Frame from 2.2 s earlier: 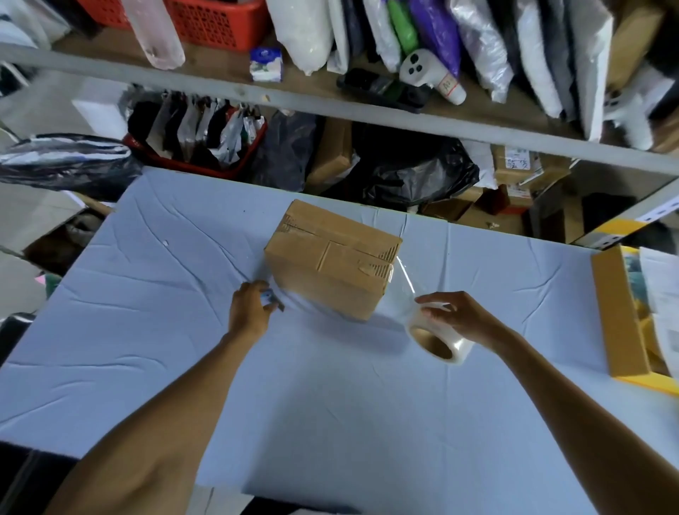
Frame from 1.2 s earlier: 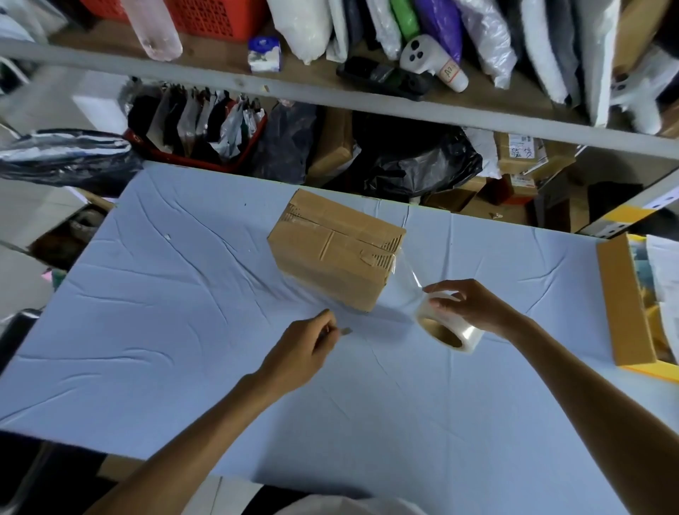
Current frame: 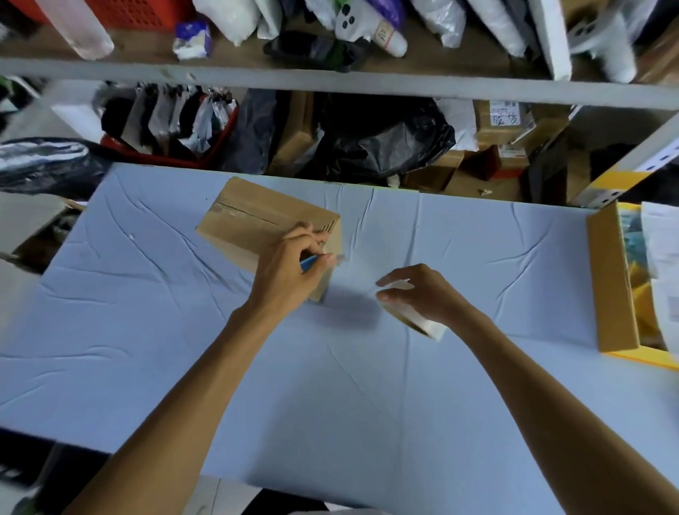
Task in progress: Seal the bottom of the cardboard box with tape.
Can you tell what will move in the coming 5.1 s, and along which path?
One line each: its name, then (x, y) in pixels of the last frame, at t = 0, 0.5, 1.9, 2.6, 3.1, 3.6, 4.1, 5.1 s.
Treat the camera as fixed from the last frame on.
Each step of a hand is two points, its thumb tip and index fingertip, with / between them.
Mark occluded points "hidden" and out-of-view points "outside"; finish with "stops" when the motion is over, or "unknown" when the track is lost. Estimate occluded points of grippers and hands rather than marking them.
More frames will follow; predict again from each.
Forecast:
roll of clear tape: (412, 313) (402, 318) (410, 313) (405, 314) (413, 311) (406, 319) (401, 314) (407, 338)
small blue-handled knife: (316, 261) (321, 259) hidden hidden (330, 281) hidden hidden (325, 274)
left hand: (331, 257)/(320, 262) (330, 251)/(315, 261) (326, 284)/(317, 289) (330, 263)/(328, 273) (335, 284)/(328, 288) (341, 262)/(336, 269) (333, 270)/(333, 272) (331, 272)/(325, 278)
right hand: (376, 293)/(378, 288) (378, 277)/(371, 293) (384, 281)/(378, 292) (382, 279)/(372, 292) (388, 277)/(380, 290) (383, 285)/(376, 298) (374, 284)/(368, 295) (396, 299)/(402, 303)

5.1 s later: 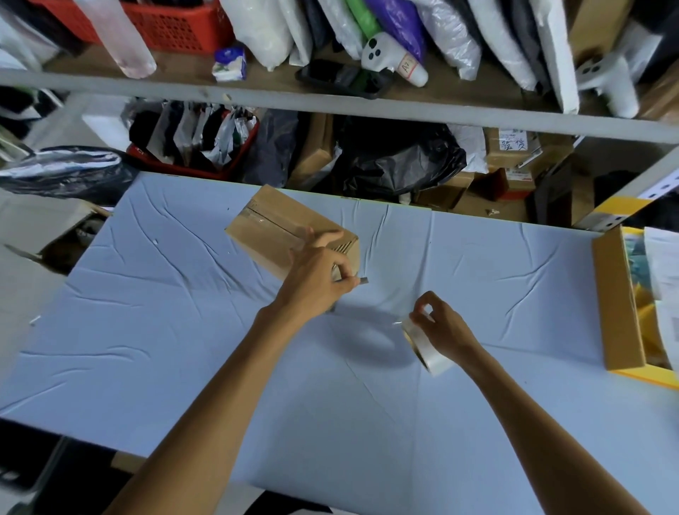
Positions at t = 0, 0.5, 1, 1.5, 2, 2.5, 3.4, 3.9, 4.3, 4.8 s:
roll of clear tape: (426, 346) (418, 335) (406, 320) (419, 318) (413, 317) (419, 319) stops
small blue-handled knife: (354, 281) (352, 280) (351, 281) (345, 284) (342, 313) (331, 347) (315, 354) stops
left hand: (356, 281)/(351, 286) (352, 278)/(348, 284) (352, 279)/(346, 285) (346, 284)/(336, 290) (354, 311)/(339, 315) (326, 353)/(324, 348) (352, 259)/(351, 221) (352, 263)/(352, 229) (349, 276)/(352, 226) (354, 260)/(352, 226)
right hand: (412, 310)/(417, 314) (403, 309)/(396, 301) (410, 334)/(405, 294) (419, 348)/(416, 331) (407, 316)/(408, 303) (378, 265)/(377, 265) (365, 264)/(360, 260) (354, 261)/(354, 264) (353, 273)/(352, 276) (348, 267)/(352, 268)

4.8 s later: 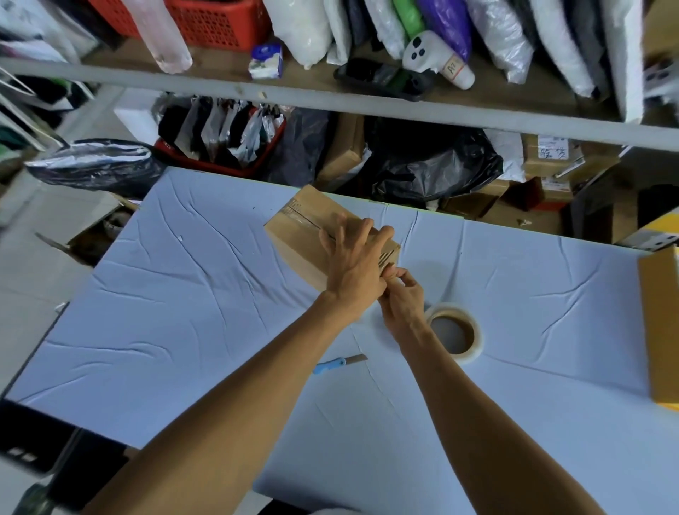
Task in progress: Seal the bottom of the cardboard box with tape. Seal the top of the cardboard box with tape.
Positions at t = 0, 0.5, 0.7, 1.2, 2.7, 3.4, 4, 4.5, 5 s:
brown cardboard box: (321, 241) (317, 264) (311, 289) (297, 285) stops
roll of clear tape: (452, 333) (452, 333) (452, 333) (452, 333) (426, 223) (424, 222) (416, 257) (410, 272) (421, 298)
left hand: (388, 270)/(386, 234) (344, 303)/(374, 229) (350, 313)/(358, 236) (349, 321)/(351, 238) (383, 244)/(399, 187) (394, 244)/(383, 219) (373, 221)/(376, 225) (377, 176)/(375, 178) (371, 185)/(368, 188)
right hand: (379, 276)/(385, 278) (385, 277)/(384, 289) (373, 262)/(372, 271) (366, 274)/(369, 281) (402, 263)/(413, 245) (396, 250)/(411, 243) (385, 240)/(417, 249) (406, 250)/(416, 274) (412, 264)/(412, 283)

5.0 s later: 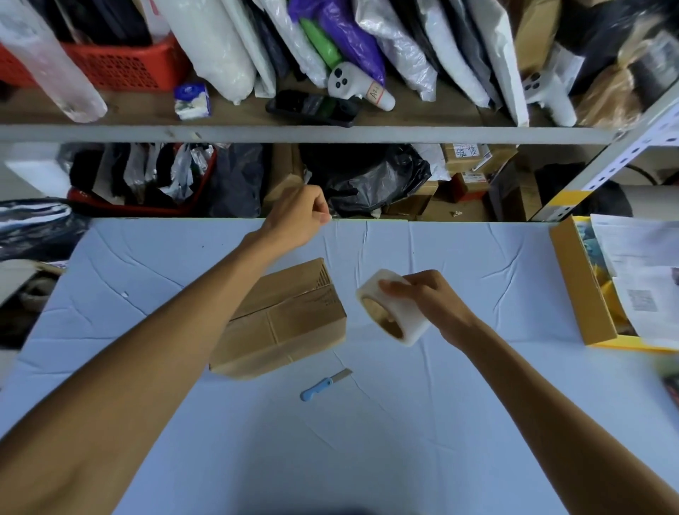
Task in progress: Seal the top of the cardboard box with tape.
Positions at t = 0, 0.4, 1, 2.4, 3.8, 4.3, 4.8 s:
roll of clear tape: (394, 307) (406, 359) (375, 374) (367, 371) stops
left hand: (326, 211)/(323, 214) (315, 232)/(310, 232) (325, 249)/(315, 238) (320, 257)/(316, 252) (335, 265)/(333, 266) (338, 270)/(344, 259) (335, 273)/(325, 258)
right hand: (380, 278)/(383, 295) (374, 303)/(407, 328) (349, 314)/(382, 338) (343, 317)/(377, 343) stops

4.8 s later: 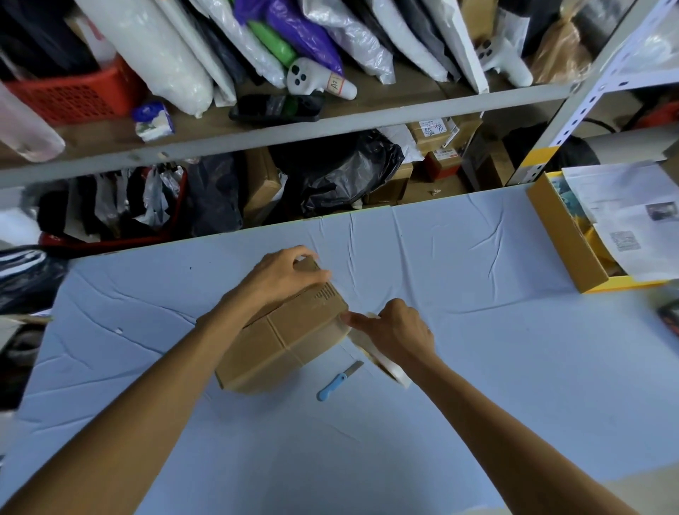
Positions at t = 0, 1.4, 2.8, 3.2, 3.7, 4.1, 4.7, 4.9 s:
brown cardboard box: (280, 330) (278, 311) (276, 314) (279, 317) (275, 311) (270, 305) stops
roll of clear tape: (380, 355) (378, 339) (414, 372) (427, 392) (405, 382) stops
left hand: (328, 267)/(316, 255) (342, 271)/(344, 277) (348, 275)/(350, 284) (355, 283)/(350, 284) (346, 277)/(343, 276) (353, 292)/(359, 285) (349, 375)/(339, 375) (348, 373)/(335, 378)
right hand: (344, 307)/(387, 326) (356, 296)/(377, 298) (383, 340)/(381, 339) (385, 353)/(396, 354) (390, 349)/(381, 355) (383, 348)/(379, 352) stops

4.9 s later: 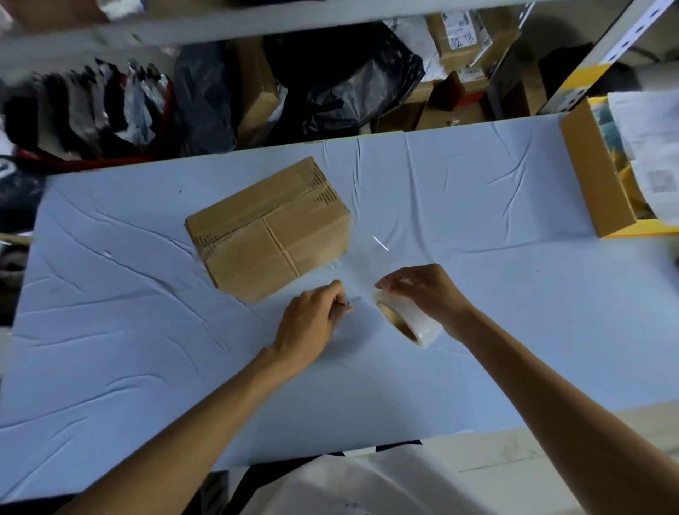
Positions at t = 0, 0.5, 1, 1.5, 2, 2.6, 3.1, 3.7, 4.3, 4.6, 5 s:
brown cardboard box: (269, 229) (263, 224) (267, 223) (268, 221) (262, 218) (263, 219) (262, 221) (263, 222) stops
roll of clear tape: (408, 316) (410, 315) (417, 312) (421, 307) (434, 308) (439, 314) (422, 313) (409, 279) (411, 281) (407, 282) (404, 285)
small blue-handled knife: (347, 304) (340, 231) (342, 241) (341, 247) (340, 254) (343, 257) (341, 259) (339, 261) (326, 316) (343, 310) (331, 314)
left hand: (349, 302)/(335, 306) (352, 226)/(342, 231) (344, 242)/(339, 245) (338, 242)/(334, 243) (340, 255)/(332, 261) (348, 259)/(340, 260) (345, 261)/(341, 260) (344, 260)/(339, 262) (346, 320)/(340, 319) (342, 313)/(332, 308) (354, 264)/(348, 264)
right hand: (386, 283)/(380, 285) (380, 282)/(376, 284) (384, 278)/(376, 280) (389, 273)/(381, 273) (404, 276)/(396, 275) (414, 281)/(415, 290) (401, 295)/(417, 293) (402, 302)/(411, 256) (412, 308)/(398, 263) (407, 309)/(395, 264) (379, 215)/(367, 221)

